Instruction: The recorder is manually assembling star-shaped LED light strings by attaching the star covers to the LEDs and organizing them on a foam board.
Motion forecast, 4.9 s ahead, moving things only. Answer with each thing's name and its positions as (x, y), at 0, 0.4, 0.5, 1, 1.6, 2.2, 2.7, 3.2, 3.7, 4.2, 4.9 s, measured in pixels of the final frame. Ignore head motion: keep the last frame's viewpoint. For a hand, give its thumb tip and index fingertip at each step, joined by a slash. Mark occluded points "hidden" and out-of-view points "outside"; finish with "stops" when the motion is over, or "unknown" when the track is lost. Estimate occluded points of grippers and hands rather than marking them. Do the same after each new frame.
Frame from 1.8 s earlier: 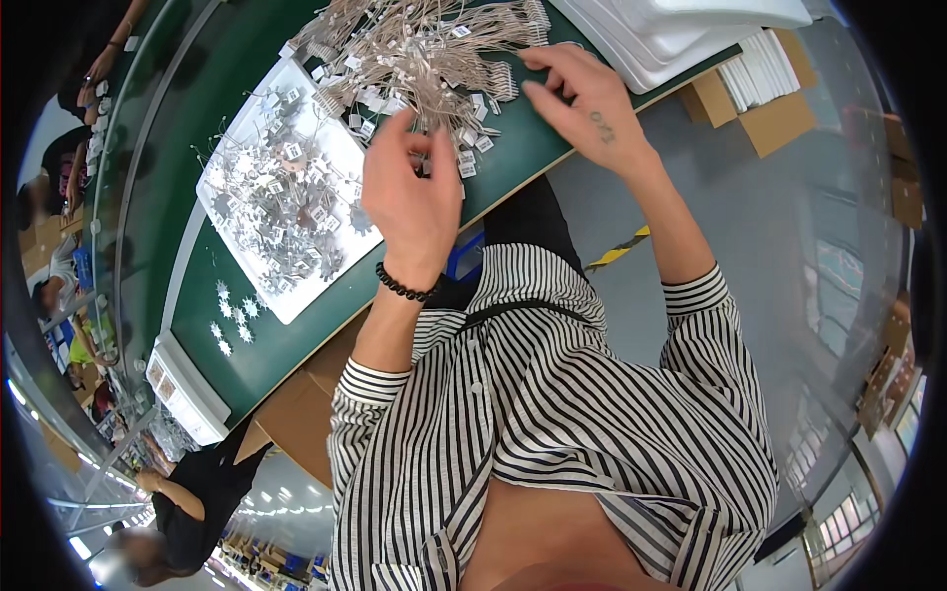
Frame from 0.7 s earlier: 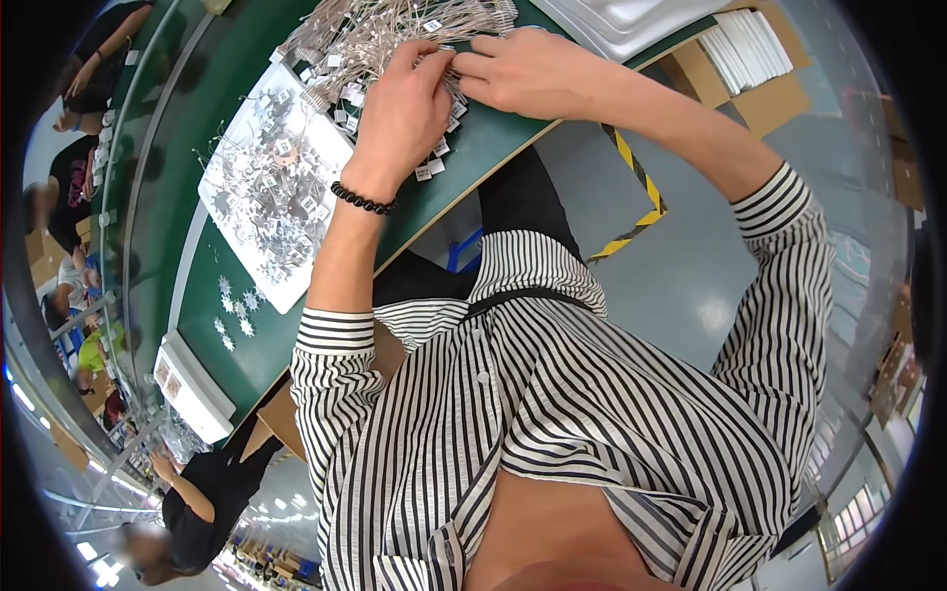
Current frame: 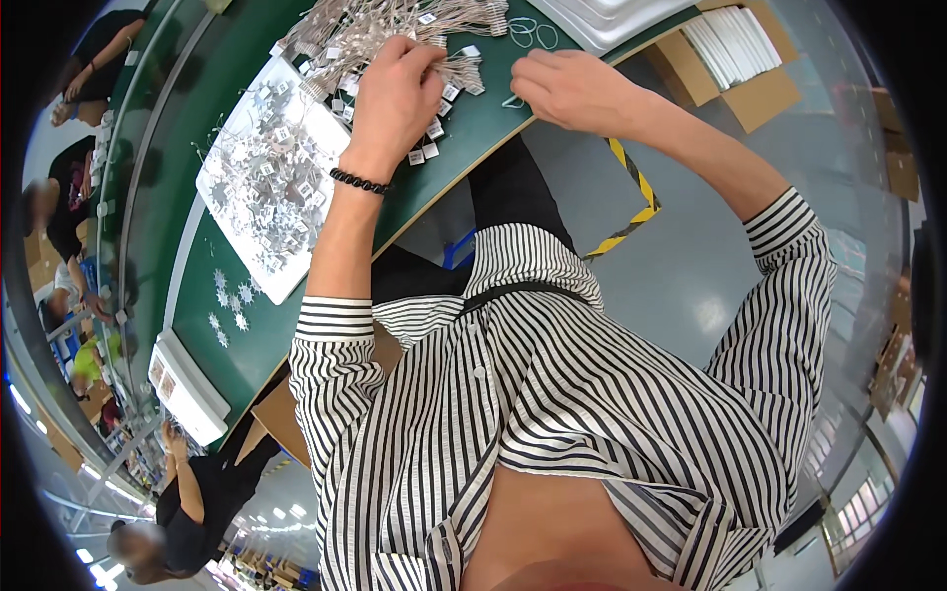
bundle of tagged wires: (450, 69) (413, 103) (409, 107) hidden hidden hidden hidden hidden hidden hidden hidden
bundle of tagged wires: hidden hidden hidden (419, 45) (410, 56) (418, 44) (415, 43) (422, 48) (396, 98) hidden hidden
pale rubber band: (513, 102) (515, 28) hidden hidden hidden hidden hidden hidden hidden hidden hidden
pale rubber band: hidden hidden hidden hidden hidden hidden (428, 41) (509, 99) hidden hidden hidden
left hand: (432, 72)/(443, 59) (391, 91)/(406, 84) (389, 96)/(404, 87) (397, 60)/(401, 44) (397, 64)/(400, 49) (400, 63)/(405, 47) (399, 64)/(404, 54) (403, 60)/(403, 52) (378, 92)/(386, 83) (378, 113)/(372, 107) (368, 84)/(371, 67)
right hand: (533, 87)/(531, 79) (517, 41)/(519, 29) (493, 50)/(488, 37) (441, 55)/(427, 48) (439, 56)/(431, 50) (433, 54)/(436, 47) (465, 56)/(456, 50) (524, 83)/(524, 79) (503, 50)/(502, 30) (422, 72)/(408, 48) (415, 90)/(394, 75)

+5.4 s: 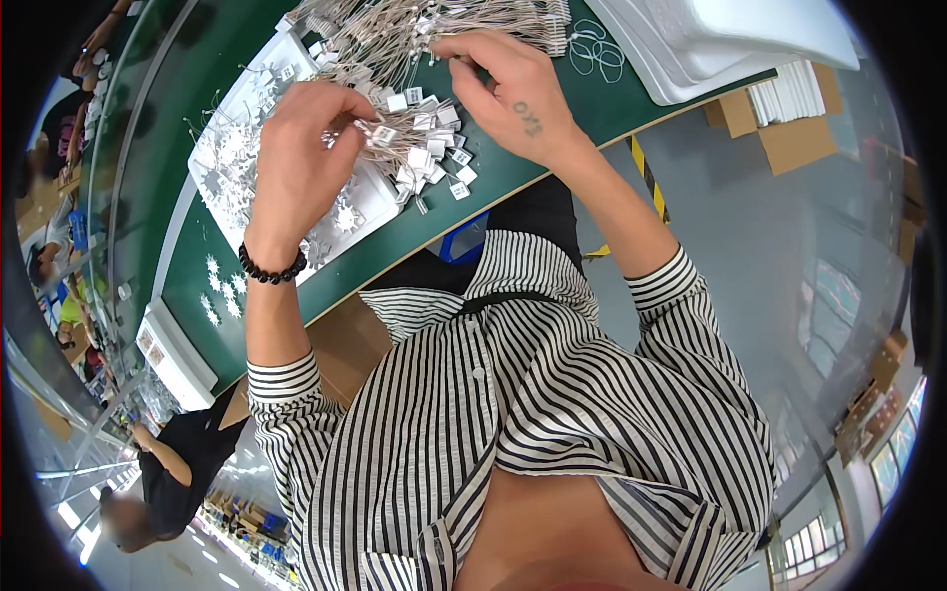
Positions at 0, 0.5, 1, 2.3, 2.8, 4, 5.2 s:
small tangle of tagged wires: (373, 130) (340, 112) (332, 119) (326, 98) (341, 114) (384, 149) (372, 116)
left hand: (351, 136)/(367, 118) (339, 124)/(336, 106) (344, 116)/(337, 104) (324, 107)/(334, 91) (335, 122)/(361, 107) (383, 161)/(392, 142) (387, 105)/(384, 93)
right hand: (460, 70)/(437, 45) (396, 87)/(371, 63) (382, 109)/(361, 97) (398, 91)/(397, 93) (407, 51)/(403, 51) (386, 91)/(400, 97) (412, 52)/(415, 45)

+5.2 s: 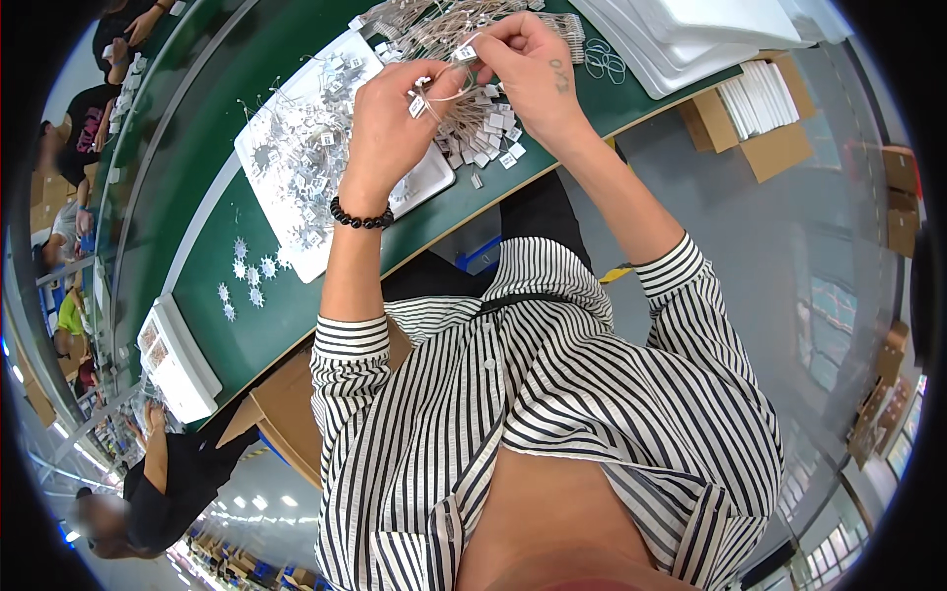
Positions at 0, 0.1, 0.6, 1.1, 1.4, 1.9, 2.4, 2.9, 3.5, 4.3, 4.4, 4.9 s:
thin wire with white tag: hidden hidden hidden hidden hidden hidden hidden hidden (497, 129) (359, 246) (350, 240) (383, 211)
small tangle of tagged wires: (442, 93) (442, 85) (430, 85) (423, 78) (414, 83) (414, 84) (383, 90) (410, 70) hidden hidden hidden hidden
pale rubber band: hidden hidden hidden hidden hidden (454, 79) (556, 57) (596, 68) hidden hidden hidden hidden
left hand: (460, 81)/(452, 78) (458, 78)/(452, 77) (435, 65)/(443, 65) (426, 62)/(435, 62) (403, 62)/(428, 62) (417, 62)/(440, 68) (393, 49)/(426, 52) (424, 81)/(421, 58) (367, 191)/(353, 172) (285, 230)/(295, 221) (277, 236)/(286, 224) (260, 273)/(255, 268)
right hand: (480, 47)/(480, 43) (483, 46)/(482, 45) (485, 66)/(482, 61) (474, 72)/(470, 60) (466, 62)/(459, 51) (468, 75)/(452, 62) (565, 54)/(554, 42) (608, 78)/(612, 60) (514, 139)/(506, 123) (370, 265)/(353, 252) (366, 260)/(351, 240) (387, 230)/(372, 202)

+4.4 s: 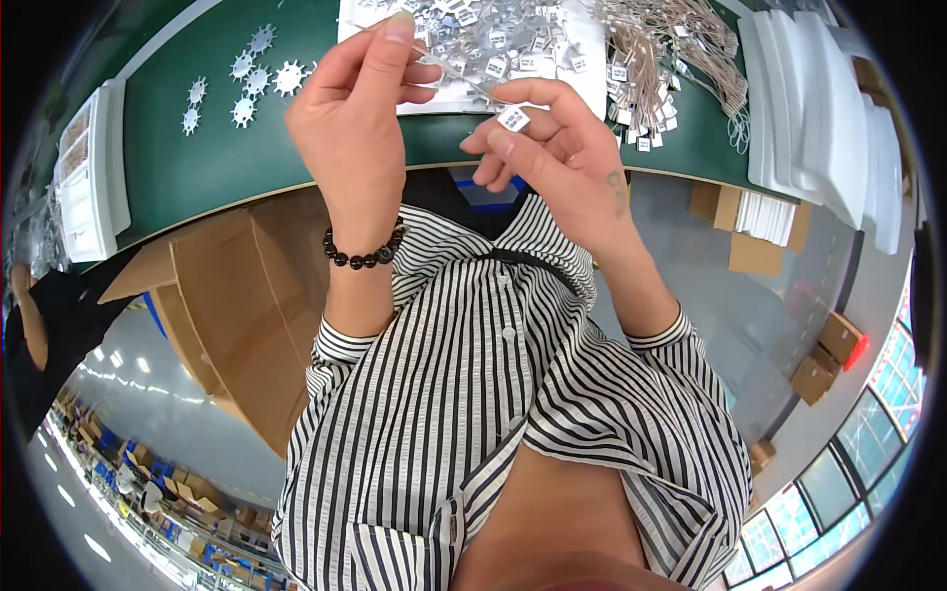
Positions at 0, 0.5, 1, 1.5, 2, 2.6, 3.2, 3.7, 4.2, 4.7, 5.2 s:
silver star-shaped plate: (290, 78) (290, 78) (292, 76) (319, 59) (325, 62) (335, 69) (393, 78) (408, 91) (402, 95) (406, 44) hidden
thin wire with white tag: (497, 106) (532, 102) (502, 105) (511, 113) (460, 125) (421, 123) (444, 104) (431, 96) (420, 102) (419, 25) hidden
left hand: (398, 34)/(410, 31) (281, 81)/(271, 73) (296, 87)/(277, 83) (329, 84)/(292, 81) (332, 85)/(302, 77) (328, 93)/(308, 76) (385, 106)/(356, 72) (403, 120)/(379, 83) (388, 116)/(383, 90) (263, 84)/(263, 60) (250, 64)/(229, 65)
right hand: (497, 143)/(485, 106) (518, 123)/(525, 84) (505, 120)/(507, 82) (515, 129)/(513, 90) (490, 139)/(479, 120) (478, 145)/(455, 126) (457, 130)/(437, 89) (431, 120)/(423, 76) (417, 123)/(408, 87) (415, 43)/(429, 5) outside

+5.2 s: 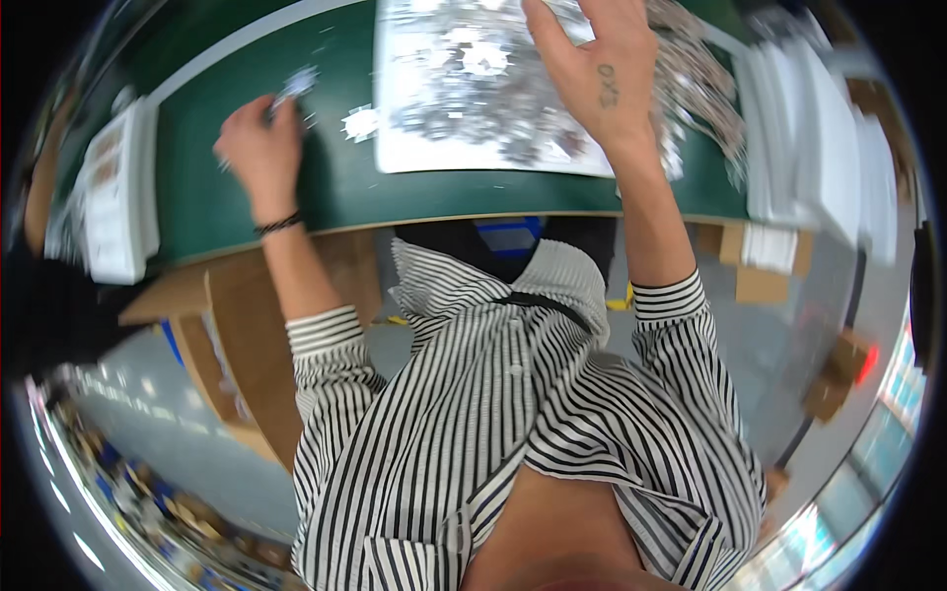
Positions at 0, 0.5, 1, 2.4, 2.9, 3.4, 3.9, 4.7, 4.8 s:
silver star-shaped plate: (275, 117) (268, 128) (260, 126) (495, 155) (333, 100) (368, 112) (350, 118) (359, 123) (364, 124)
thin wire with white tag: hidden hidden hidden (527, 176) (546, 178) (465, 215) (457, 195) (448, 189) (447, 174)
left hand: (289, 103)/(267, 101) (265, 125)/(252, 127) (287, 135)/(263, 125) (506, 179)/(495, 133) (353, 118)/(309, 86) (390, 136)/(336, 98) (362, 140)/(323, 108) (369, 145)/(336, 116) (375, 149)/(344, 117)
right hand: (547, 12)/outside (688, 178)/(688, 170) (662, 135)/(669, 132) (531, 197)/(540, 177) (550, 201)/(545, 167) (520, 250)/(498, 223) (508, 231)/(488, 200) (489, 222)/(469, 194) (485, 211)/(471, 181)

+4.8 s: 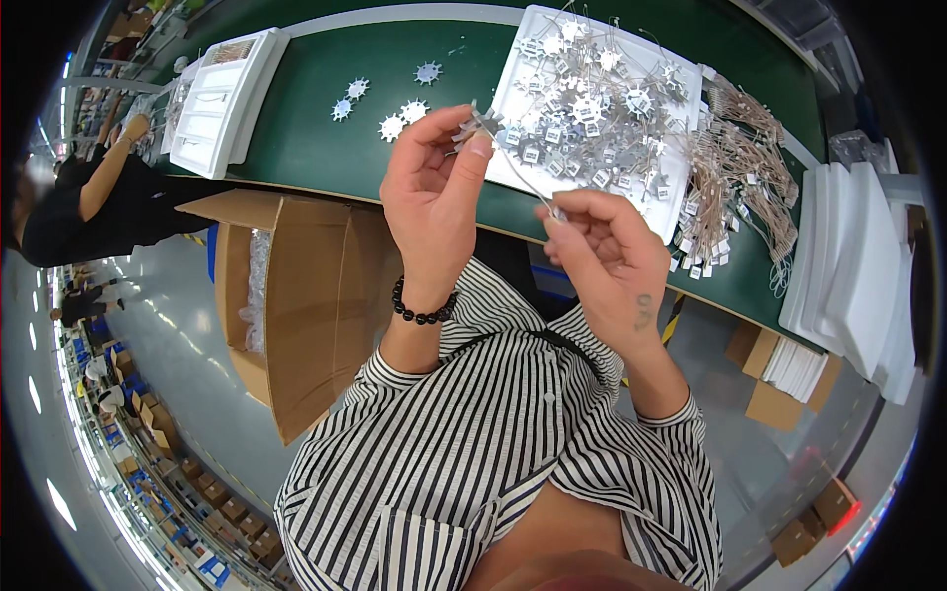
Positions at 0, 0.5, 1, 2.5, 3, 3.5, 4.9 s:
silver star-shaped plate: (479, 126) (520, 163) (526, 174) hidden hidden hidden hidden
silver star-shaped plate: (428, 72) (428, 72) (428, 72) (409, 78) (480, 83) (551, 156) (521, 168)
thin wire with white tag: (533, 189) (523, 173) (543, 166) hidden hidden hidden hidden
thin wire with white tag: hidden hidden hidden (731, 222) (766, 238) (689, 198) hidden
left hand: (483, 148)/(467, 113) (515, 189)/(510, 149) (535, 200)/(527, 159) (426, 75)/(414, 67) (481, 82)/(470, 62) (550, 158)/(545, 129) (525, 183)/(518, 154)
right hand: (553, 230)/(549, 201) (533, 187)/(529, 165) (551, 178)/(539, 158) (737, 238)/(738, 221) (769, 254)/(767, 247) (695, 219)/(702, 207) (724, 178)/(708, 174)

